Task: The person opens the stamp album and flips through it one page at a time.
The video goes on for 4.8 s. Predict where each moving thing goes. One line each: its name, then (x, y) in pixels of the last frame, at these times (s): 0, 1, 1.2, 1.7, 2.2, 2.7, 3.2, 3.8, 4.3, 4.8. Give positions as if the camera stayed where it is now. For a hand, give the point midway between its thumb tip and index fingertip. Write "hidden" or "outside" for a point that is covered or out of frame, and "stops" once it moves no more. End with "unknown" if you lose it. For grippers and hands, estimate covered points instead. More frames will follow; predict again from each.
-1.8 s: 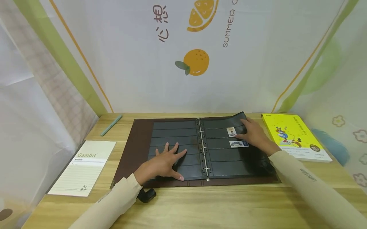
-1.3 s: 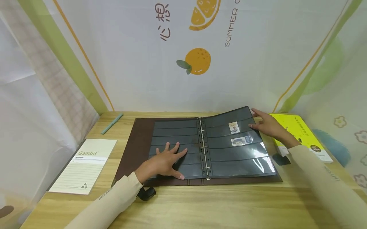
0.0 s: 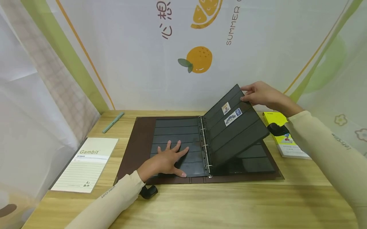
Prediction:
black album page with two pale stamps: (234, 128) (217, 124) (213, 121) (212, 121) (204, 113) (200, 119) (185, 132) (177, 139) (175, 146) (176, 147)
right hand: (240, 93) (214, 86) (212, 89) (211, 91) (201, 87) (204, 88) (236, 121) (241, 134) stops

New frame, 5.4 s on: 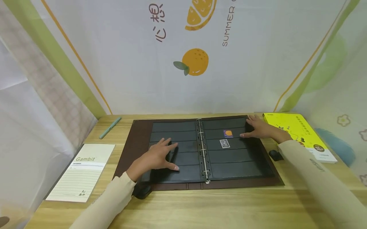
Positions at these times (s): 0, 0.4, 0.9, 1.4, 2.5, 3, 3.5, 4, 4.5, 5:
black album page with orange and grey stamps: (235, 148) (235, 148) (236, 147) (235, 146) (225, 127) (218, 125) (213, 127) (207, 128) (194, 129) (175, 139)
left hand: (176, 156) (185, 157) unknown
right hand: (244, 128) (242, 130) (243, 123) (253, 125) (231, 93) (222, 92) (215, 94) (204, 93) (209, 97) (229, 126)

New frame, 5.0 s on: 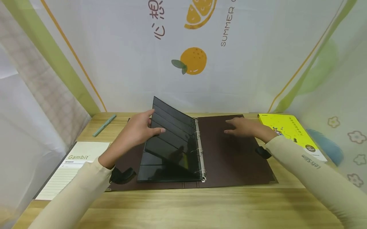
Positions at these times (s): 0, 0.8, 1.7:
black album page with orange and grey stamps: (173, 137) (170, 150) (171, 150)
left hand: (159, 121) (146, 148) (154, 152)
right hand: (226, 126) (235, 136) (235, 138)

